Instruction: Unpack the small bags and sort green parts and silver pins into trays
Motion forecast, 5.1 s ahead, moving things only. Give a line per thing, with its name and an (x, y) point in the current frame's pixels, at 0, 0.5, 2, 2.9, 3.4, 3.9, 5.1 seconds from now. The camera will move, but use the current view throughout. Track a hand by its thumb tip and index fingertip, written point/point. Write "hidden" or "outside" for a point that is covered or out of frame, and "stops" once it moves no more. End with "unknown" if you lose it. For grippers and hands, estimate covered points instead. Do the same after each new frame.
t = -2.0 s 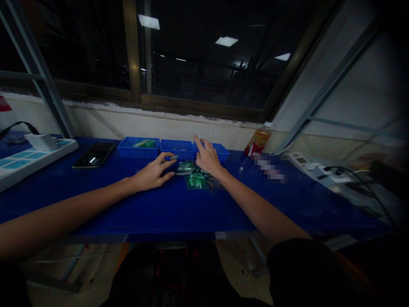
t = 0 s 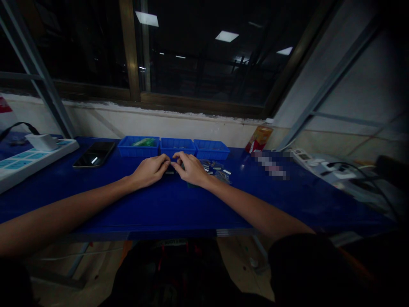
small silver pin: (171, 163) (171, 161) (172, 159) (195, 147) hidden hidden hidden
small silver pin: hidden hidden hidden hidden hidden (159, 168) (168, 162)
left hand: (169, 162)/(169, 164) (169, 162)/(170, 159) (168, 161)/(169, 162) (174, 174)/(172, 171) (169, 176)/(171, 172) (157, 170)/(156, 168) (167, 165)/(166, 163)
right hand: (173, 164)/(173, 160) (173, 163)/(173, 162) (172, 163)/(172, 159) (195, 147)/(197, 147) (194, 149)/(196, 149) (193, 150)/(195, 149) (171, 164)/(172, 164)

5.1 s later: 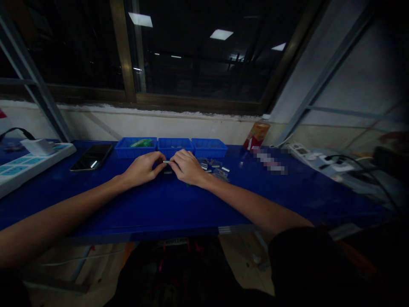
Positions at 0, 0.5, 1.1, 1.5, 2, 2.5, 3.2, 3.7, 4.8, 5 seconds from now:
right hand: (169, 164)/(171, 164) (170, 164)/(171, 164) (171, 163)/(173, 168) (170, 162)/(173, 169) (173, 160)/(171, 160) (170, 165)/(173, 168) (171, 170)/(172, 164) (171, 162)/(177, 169) (173, 162)/(173, 161) (172, 164)/(172, 160)

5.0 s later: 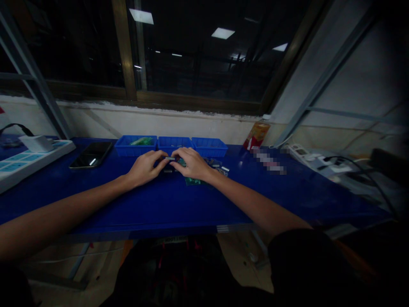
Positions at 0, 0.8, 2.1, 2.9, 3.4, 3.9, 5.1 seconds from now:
small silver pin: (171, 159) (193, 144) hidden hidden hidden hidden hidden
small silver pin: hidden hidden (173, 172) (171, 165) (170, 165) (172, 160) (171, 159)
left hand: (168, 161)/(168, 159) (170, 174)/(175, 167) (169, 172)/(169, 171) (168, 166)/(168, 166) (167, 162)/(166, 164) (167, 161)/(168, 159) (167, 161)/(167, 159)
right hand: (172, 163)/(172, 159) (194, 145)/(196, 145) (182, 171)/(177, 170) (180, 161)/(175, 158) (173, 171)/(173, 167) (172, 163)/(173, 161) (172, 163)/(173, 160)

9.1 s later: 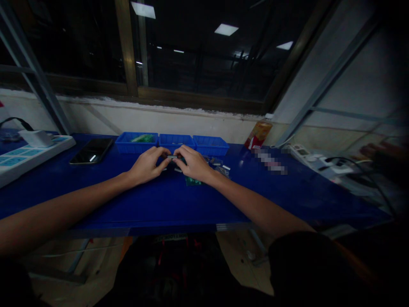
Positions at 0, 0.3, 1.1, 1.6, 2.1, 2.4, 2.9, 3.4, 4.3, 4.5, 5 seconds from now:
small silver pin: (173, 157) (171, 157) (173, 158) (172, 157) (173, 157) (172, 157) (173, 159) (191, 141) hidden hidden hidden
left hand: (170, 160)/(169, 156) (169, 160)/(169, 156) (169, 159)/(169, 158) (170, 160)/(170, 155) (169, 159)/(168, 157) (169, 160)/(169, 156) (169, 159)/(168, 157) (173, 168)/(175, 166) (171, 164)/(169, 164) stops
right hand: (174, 159)/(174, 158) (174, 160)/(175, 158) (174, 161)/(174, 158) (175, 159)/(174, 159) (174, 160)/(174, 159) (174, 159)/(175, 158) (175, 159)/(175, 157) (192, 143)/(192, 144) (181, 152)/(182, 152) (175, 160)/(175, 157) (173, 163)/(173, 161)

